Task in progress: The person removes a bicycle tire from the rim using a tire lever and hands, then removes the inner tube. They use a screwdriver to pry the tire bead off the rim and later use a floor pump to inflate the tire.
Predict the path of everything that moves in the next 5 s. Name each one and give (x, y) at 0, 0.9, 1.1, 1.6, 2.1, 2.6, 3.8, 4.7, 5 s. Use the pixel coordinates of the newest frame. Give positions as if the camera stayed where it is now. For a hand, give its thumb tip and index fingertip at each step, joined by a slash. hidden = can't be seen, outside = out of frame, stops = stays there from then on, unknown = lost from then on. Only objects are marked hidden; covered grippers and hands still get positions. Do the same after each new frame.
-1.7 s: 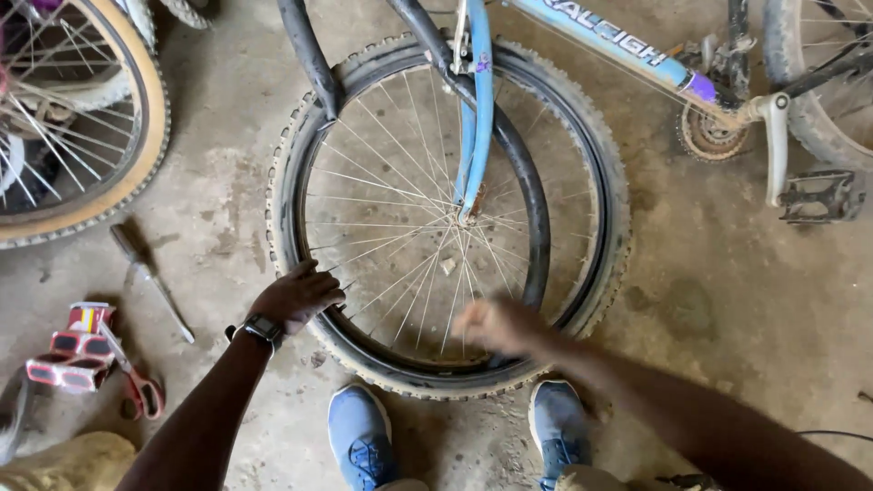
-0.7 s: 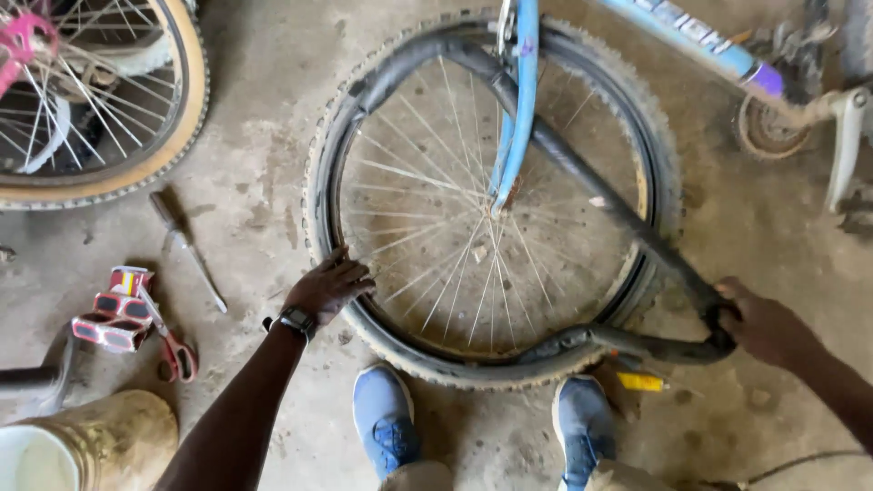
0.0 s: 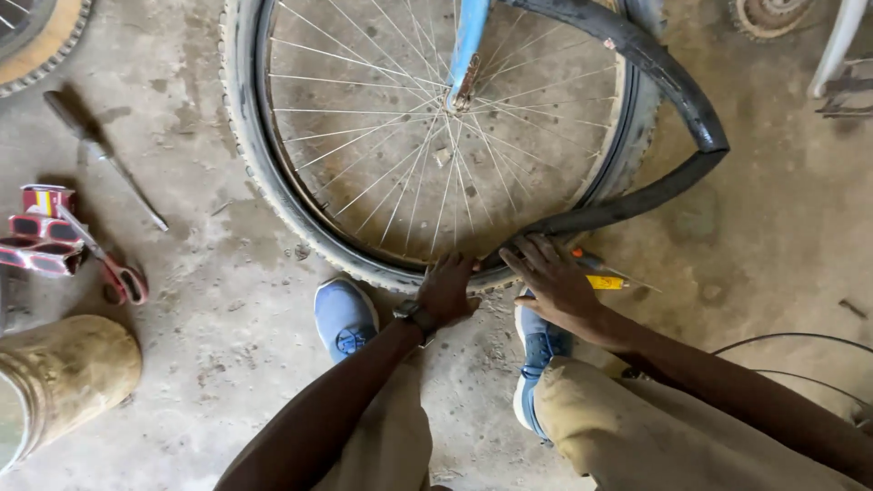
bicycle front wheel with knobby tire: (447, 89) (429, 67) (435, 81) (432, 99) (440, 102) (443, 115) (439, 57) (446, 58) (446, 56)
black rubber inner tube: (689, 109) (579, 95) (612, 78) (610, 86) (602, 123) (589, 139) (571, 44) (533, 58) (568, 108)
left hand: (477, 305)/(477, 266) (384, 292)/(396, 254) (412, 284)/(414, 250) (422, 286)/(421, 268) (439, 289)/(450, 277) (451, 279)/(458, 270) (427, 262)/(439, 236) (415, 267)/(433, 237) (421, 262)/(430, 238)
right hand: (522, 295)/(503, 252) (503, 284)/(497, 257) (500, 272)/(499, 224) (487, 290)/(468, 257) (490, 292)/(467, 265) (548, 260)/(521, 229) (548, 33)/outside outside outside

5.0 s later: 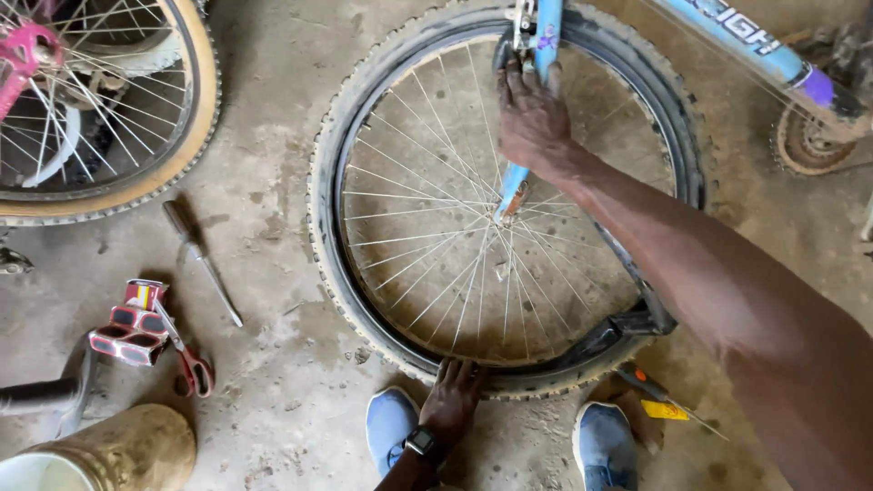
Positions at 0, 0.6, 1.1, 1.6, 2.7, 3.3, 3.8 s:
bicycle front wheel with knobby tire: (507, 202) (502, 199) (498, 210) (526, 221) (506, 230) (511, 237) (529, 229)
black rubber inner tube: (621, 252) (591, 140) (623, 262) (625, 237) (621, 260) (615, 319) (629, 332)
left hand: (473, 387)/(483, 364) (472, 385)/(478, 363) (450, 388)/(453, 370) (377, 327)/(382, 314) (525, 416)/(540, 398) (418, 402)/(424, 378) (509, 410)/(523, 390)
right hand: (508, 112)/(501, 71) (498, 101)/(472, 64) (509, 167)/(496, 135) (544, 454)/(521, 405) (632, 410)/(589, 375) (573, 440)/(539, 408) (581, 403)/(569, 382)

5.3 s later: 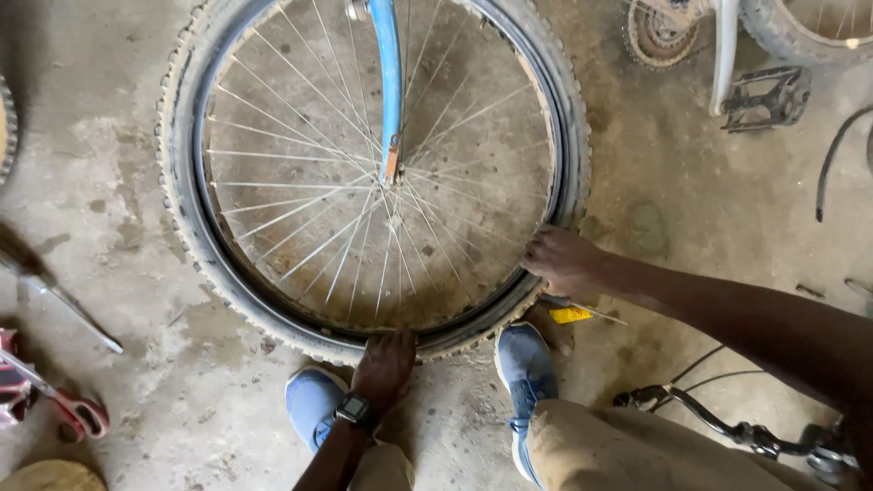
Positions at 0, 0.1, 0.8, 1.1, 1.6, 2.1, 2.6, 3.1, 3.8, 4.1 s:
bicycle front wheel with knobby tire: (375, 166) (371, 164) (374, 159) (375, 157) (379, 152) (379, 136) (384, 129) (393, 121) (393, 130) (381, 121)
left hand: (404, 356)/(410, 332) (405, 355)/(410, 334) (394, 357)/(392, 322) (367, 352)/(367, 322) (331, 304)/(321, 268) outside outside outside outside outside
right hand: (552, 282)/(534, 261) (551, 290)/(527, 253) (531, 219)/(536, 198) (529, 280)/(511, 239) (561, 129)/(577, 93) (534, 27)/(517, 58) (525, 21)/(539, 61) (521, 4)/(523, 34) outside/(500, 21) (529, 50)/(541, 57)

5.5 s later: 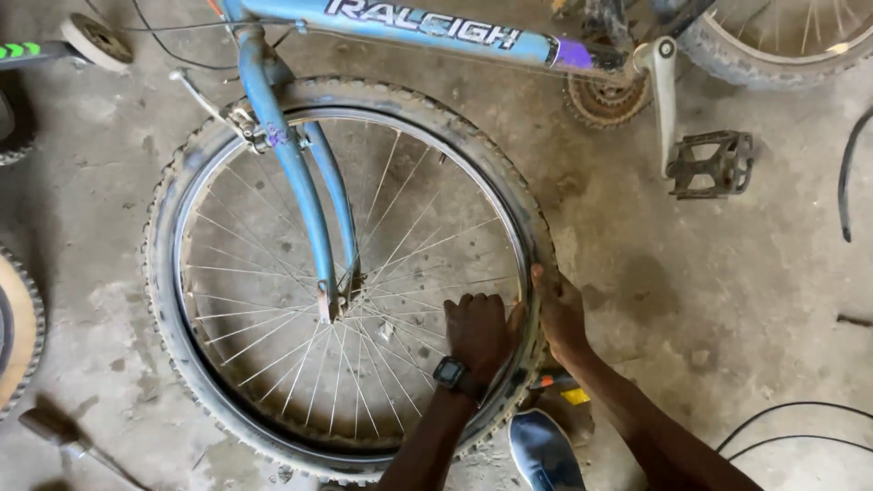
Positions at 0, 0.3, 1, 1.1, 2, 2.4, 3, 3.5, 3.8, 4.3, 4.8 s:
bicycle front wheel with knobby tire: (349, 280) (348, 261) (347, 257) (348, 262) (353, 269) (363, 246) (358, 250) (363, 259) (365, 260) (366, 246) (367, 248)
left hand: (527, 301)/(496, 310) (534, 294)/(508, 305) (534, 284)/(508, 304) (534, 286)/(508, 302) (527, 297)/(501, 275) (495, 403)/(495, 379) (494, 423)/(492, 385) (509, 410)/(492, 362) (484, 425)/(474, 397) (463, 436)/(457, 384) (477, 410)/(467, 389)
right hand: (534, 262)/(530, 267) (537, 246)/(533, 266) (537, 281)/(547, 317) (537, 280)/(549, 311) (516, 360)/(527, 317) (513, 414)/(500, 385) (507, 395)/(500, 391) (504, 406)/(505, 401) (494, 403)/(523, 410) (483, 405)/(484, 414) (484, 412)/(479, 411)

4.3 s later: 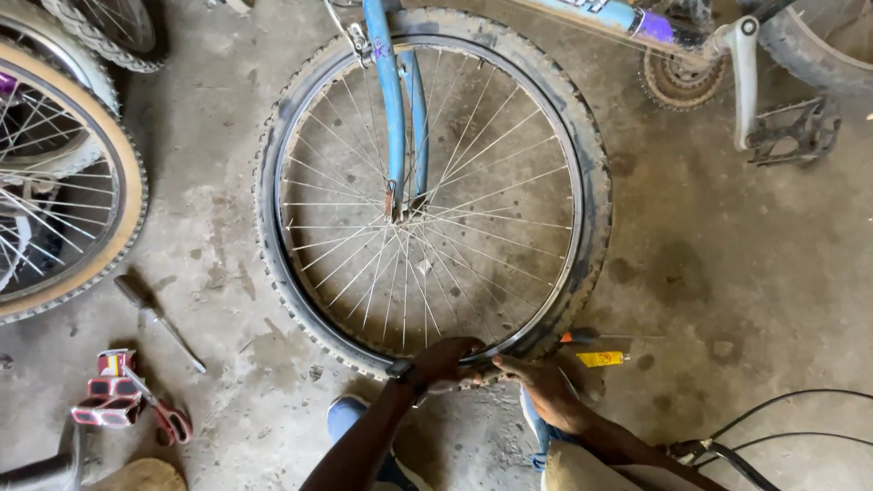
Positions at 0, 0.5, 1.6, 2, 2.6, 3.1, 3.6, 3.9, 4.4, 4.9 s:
bicycle front wheel with knobby tire: (431, 199) (431, 204) (435, 199) (425, 204) (428, 196) (421, 208) (462, 188) (466, 190) (458, 185) (447, 178)
left hand: (477, 385)/(481, 341) (493, 372)/(487, 351) (508, 359)/(493, 351) (500, 370)/(490, 366) (505, 357)/(505, 336) (491, 376)/(488, 346) (510, 376)/(493, 357) (543, 381)/(513, 367) (498, 395)/(516, 364) (388, 370)/(408, 377)
right hand: (501, 362)/(500, 372) (502, 364)/(497, 365) (562, 307)/(571, 294) (516, 357)/(539, 379) (540, 329)/(545, 334) (525, 361)/(541, 345) (529, 383)/(514, 348) (551, 349)/(552, 345) (566, 315)/(558, 306) (556, 307)/(540, 298)

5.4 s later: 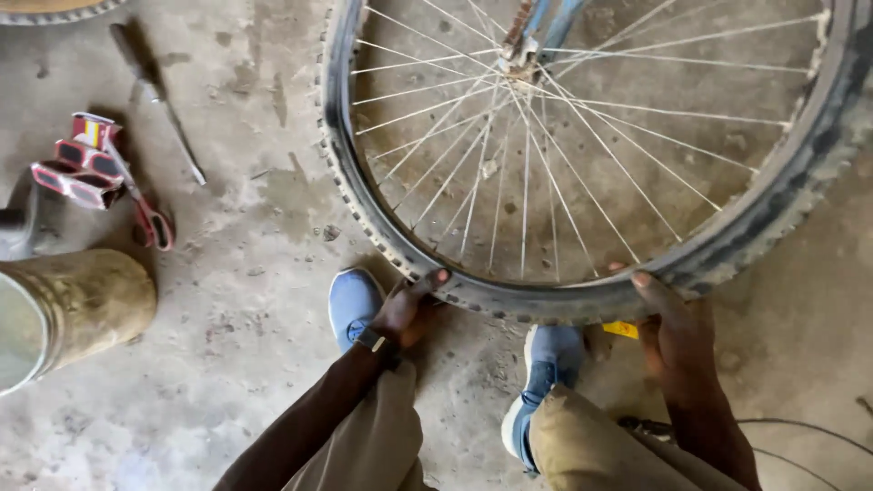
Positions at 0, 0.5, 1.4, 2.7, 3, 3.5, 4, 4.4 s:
bicycle front wheel with knobby tire: (580, 82) (560, 80) (542, 85) (557, 129) (557, 129) (557, 129) (549, 84) (544, 85)
screwdriver with black and orange handle: hidden hidden (691, 258) (845, 277) outside (785, 310) (644, 193) (446, 93)
left hand: (444, 276)/(451, 271) (456, 263)/(456, 255) (433, 270)/(434, 294) (349, 310)/(336, 278) (481, 333)/(474, 309) (451, 274)/(442, 235) (338, 151)/(321, 165) (314, 142)/(331, 168)
right hand: (648, 284)/(656, 248) (636, 300)/(643, 303) (665, 259)/(665, 255) (805, 281)/(813, 294) outside (799, 330)/(779, 276) (649, 234)/(662, 218) (458, 112)/(476, 85)

